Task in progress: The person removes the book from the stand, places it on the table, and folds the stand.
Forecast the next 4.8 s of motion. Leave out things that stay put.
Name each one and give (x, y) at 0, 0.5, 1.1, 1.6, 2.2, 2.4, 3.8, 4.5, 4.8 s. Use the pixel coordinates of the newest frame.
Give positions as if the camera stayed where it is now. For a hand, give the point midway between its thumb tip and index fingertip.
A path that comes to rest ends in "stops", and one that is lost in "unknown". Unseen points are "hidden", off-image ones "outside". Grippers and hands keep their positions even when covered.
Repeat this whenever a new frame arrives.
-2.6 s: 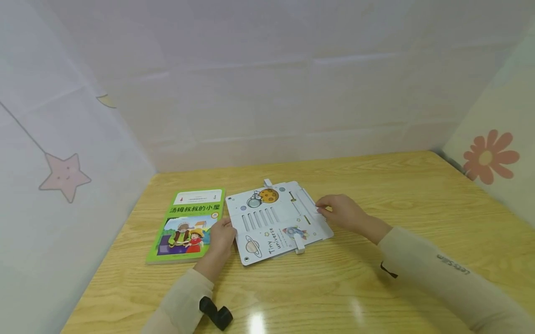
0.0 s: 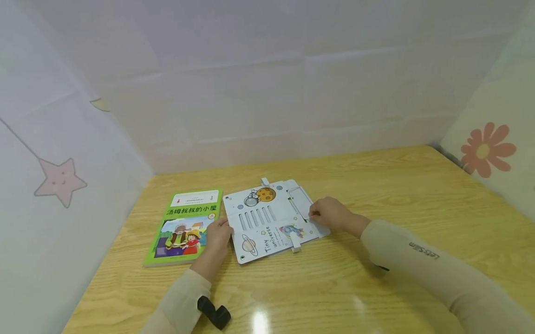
left hand: (236, 224) (237, 220) (238, 214) (239, 212) stops
right hand: (318, 220) (318, 221) (318, 226) (318, 227) (314, 226) (302, 225) (292, 243) (289, 220) (288, 202)

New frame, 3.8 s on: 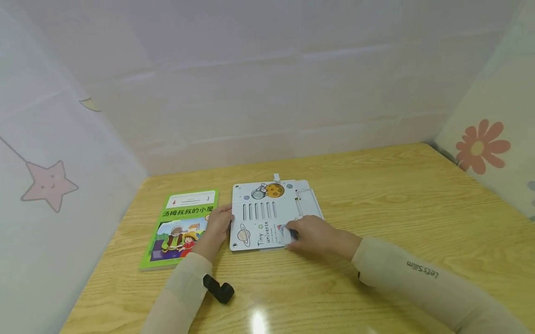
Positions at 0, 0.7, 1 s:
right hand: (292, 243) (289, 220) (288, 201)

